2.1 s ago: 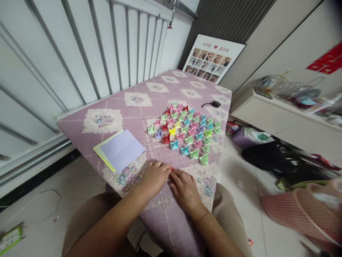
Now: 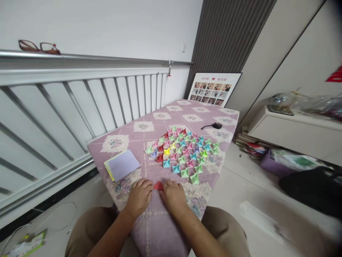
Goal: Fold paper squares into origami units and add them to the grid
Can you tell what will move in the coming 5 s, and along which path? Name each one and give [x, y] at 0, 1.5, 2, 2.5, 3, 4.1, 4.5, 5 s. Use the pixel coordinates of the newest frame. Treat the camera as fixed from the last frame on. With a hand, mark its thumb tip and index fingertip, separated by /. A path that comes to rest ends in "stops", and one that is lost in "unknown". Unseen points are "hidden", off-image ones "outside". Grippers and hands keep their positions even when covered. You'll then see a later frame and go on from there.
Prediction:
red origami paper unit: [158, 186] [156, 182] [157, 184] [160, 186] [160, 187] [162, 189] [165, 191] [165, 187]
left hand: [150, 191]/[156, 187] [154, 184]/[154, 178] [157, 184]/[157, 183] [161, 188]/[160, 185] [157, 189]/[160, 186] [163, 185]/[162, 188] [165, 187]/[165, 189] [167, 189]/[167, 192]
right hand: [162, 191]/[164, 189] [162, 180]/[160, 184] [161, 184]/[160, 188] [163, 186]/[162, 187] [163, 186]/[159, 183] [163, 189]/[163, 191] [166, 186]/[163, 185] [168, 181]/[167, 184]

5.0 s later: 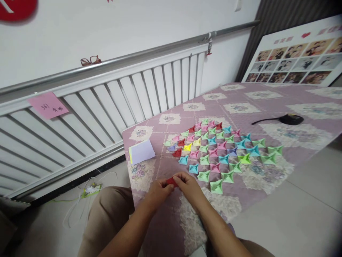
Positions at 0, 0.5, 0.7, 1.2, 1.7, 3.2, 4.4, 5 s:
left hand: [173, 185]/[174, 188] [173, 186]/[174, 189] [174, 185]/[175, 187] [168, 183]/[170, 182] [166, 186]/[170, 185] [163, 185]/[164, 188] [163, 193]/[168, 186] [166, 185]/[166, 185]
right hand: [174, 176]/[173, 179] [176, 174]/[177, 181] [175, 175]/[177, 181] [173, 180]/[172, 181] [176, 184]/[174, 185] [172, 185]/[171, 189] [176, 192]/[171, 187] [171, 185]/[173, 185]

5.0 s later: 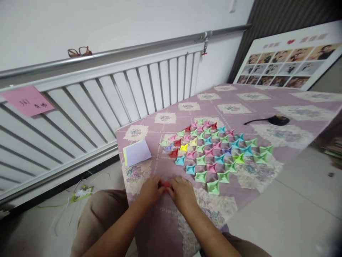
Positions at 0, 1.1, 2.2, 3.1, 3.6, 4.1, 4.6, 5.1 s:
red origami paper unit: [166, 185] [167, 185] [165, 188] [166, 188] [167, 187] [167, 191] [167, 192] [166, 188]
left hand: [164, 187]/[163, 187] [162, 186]/[165, 188] [163, 190]/[162, 193] [166, 190]/[159, 189] [167, 189]/[161, 189] [161, 194]/[163, 192] [163, 194]/[165, 194] [158, 189]/[161, 189]

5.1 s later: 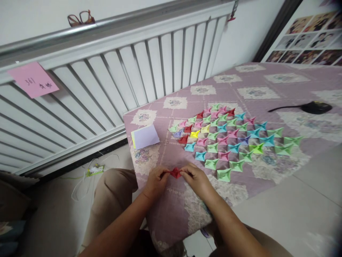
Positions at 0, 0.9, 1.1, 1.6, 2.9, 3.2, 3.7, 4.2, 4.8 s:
red origami paper unit: [176, 173] [179, 173] [179, 174] [174, 174] [181, 173] [185, 175] [186, 176] [185, 175] [232, 158]
left hand: [167, 173]/[170, 173] [168, 176]/[171, 172] [169, 177]/[172, 172] [171, 177]/[174, 172] [173, 175]/[175, 175] [178, 180]/[178, 179] [165, 161]/[167, 161] stops
right hand: [181, 172]/[181, 175] [187, 172]/[187, 176] [187, 173]/[184, 170] [179, 174]/[177, 175] [197, 166]/[194, 166] [201, 168]/[197, 167] [191, 179]/[190, 180] [184, 182]/[184, 182] [234, 166]/[227, 163]

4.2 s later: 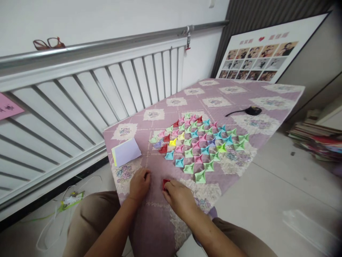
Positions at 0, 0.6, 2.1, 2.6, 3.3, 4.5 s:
red origami paper unit: [166, 184] [200, 160] [231, 158] [232, 158] [231, 157] [235, 155]
right hand: [166, 191]/[166, 191] [202, 167]/[198, 165] [229, 161]/[242, 158] [227, 159]/[237, 161] [228, 159]/[240, 157] [236, 159]/[234, 160]

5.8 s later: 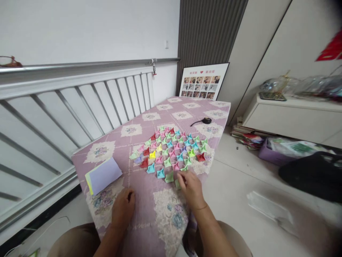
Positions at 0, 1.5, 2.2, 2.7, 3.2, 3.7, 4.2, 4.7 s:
lavender paper square: [105, 175] [102, 170] [126, 219] [128, 212] stops
left hand: [132, 193]/[135, 193] [99, 178]/[104, 175] [112, 250]/[121, 229] [112, 223]/[111, 214] [122, 239]/[126, 217] [129, 246]/[128, 216] [116, 251]/[118, 219] [115, 251]/[117, 220]
right hand: [178, 175]/[175, 176] [139, 213]/[140, 215] [142, 224]/[134, 223] [140, 210]/[141, 199] [139, 206]/[142, 196] [128, 229]/[126, 212] [138, 244]/[136, 216] [108, 255]/[110, 222]

